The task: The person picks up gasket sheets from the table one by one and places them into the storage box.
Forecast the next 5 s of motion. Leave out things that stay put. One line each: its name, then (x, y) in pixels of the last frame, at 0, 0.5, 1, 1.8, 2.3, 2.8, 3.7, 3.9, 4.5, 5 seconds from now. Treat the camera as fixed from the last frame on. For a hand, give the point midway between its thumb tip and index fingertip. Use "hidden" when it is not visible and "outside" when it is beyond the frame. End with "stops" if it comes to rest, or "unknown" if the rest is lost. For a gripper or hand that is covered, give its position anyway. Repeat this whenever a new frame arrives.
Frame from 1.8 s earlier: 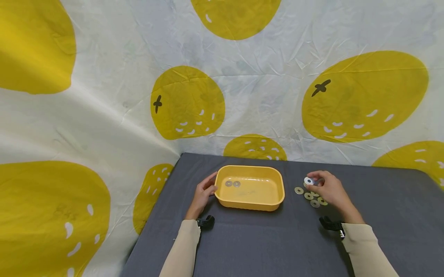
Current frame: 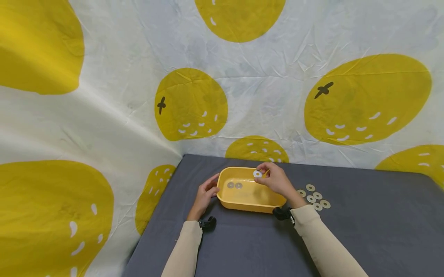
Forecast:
round metal gasket: (257, 174) (250, 175) (245, 177) (244, 179) (244, 181) (245, 183) stops
right hand: (260, 176) (252, 177) (247, 179) (247, 181) (248, 183) (248, 185) (249, 185) (249, 183) (270, 173) (315, 181)

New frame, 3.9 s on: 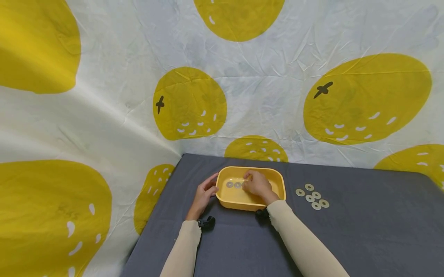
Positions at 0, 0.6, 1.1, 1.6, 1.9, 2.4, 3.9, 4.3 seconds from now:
round metal gasket: (324, 203) (324, 203) (324, 203) (324, 203) (324, 203) (323, 202) (326, 199) (326, 193)
right hand: (248, 182) (269, 173) (314, 181) (330, 194) (330, 200) (328, 204) (328, 201) (330, 196)

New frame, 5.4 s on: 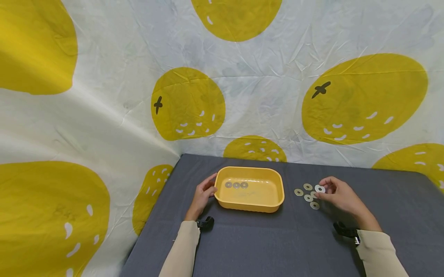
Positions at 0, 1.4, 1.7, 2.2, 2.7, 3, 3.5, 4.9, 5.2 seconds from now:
round metal gasket: (320, 189) (304, 186) (295, 184) (283, 182) (267, 178) (260, 178) (253, 178) (251, 182) (252, 183)
right hand: (323, 192) (308, 188) (298, 187) (286, 183) (270, 180) (263, 180) (256, 180) (255, 184) (256, 185)

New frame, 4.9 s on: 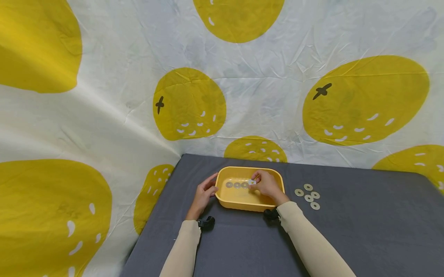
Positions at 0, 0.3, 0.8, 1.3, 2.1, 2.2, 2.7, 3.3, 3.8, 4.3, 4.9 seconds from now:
right hand: (256, 185) (256, 186) (256, 189) (258, 182) (311, 182) (314, 184) (321, 193) (321, 196) stops

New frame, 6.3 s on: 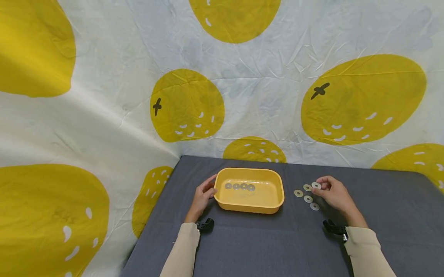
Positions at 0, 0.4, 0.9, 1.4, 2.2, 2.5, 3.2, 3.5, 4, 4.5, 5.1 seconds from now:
round metal gasket: (316, 185) (315, 185) (313, 185) (310, 184) (296, 184) (286, 185) (267, 182) (256, 181) (243, 183) (234, 185) (228, 189)
right hand: (319, 188) (318, 187) (316, 188) (313, 186) (300, 186) (290, 188) (271, 185) (259, 184) (246, 186) (237, 188) (230, 191)

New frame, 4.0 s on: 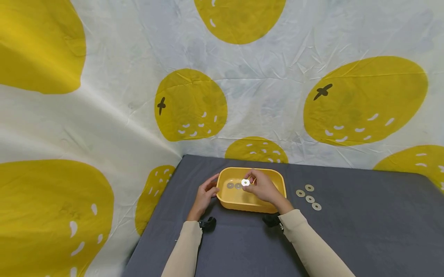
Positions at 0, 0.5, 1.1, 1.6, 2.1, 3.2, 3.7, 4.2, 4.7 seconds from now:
round metal gasket: (246, 182) (236, 185) (230, 188) (228, 189) (228, 190) stops
right hand: (248, 185) (239, 187) (233, 190) (231, 191) (231, 192) (276, 177) (311, 182) (315, 187) (315, 188)

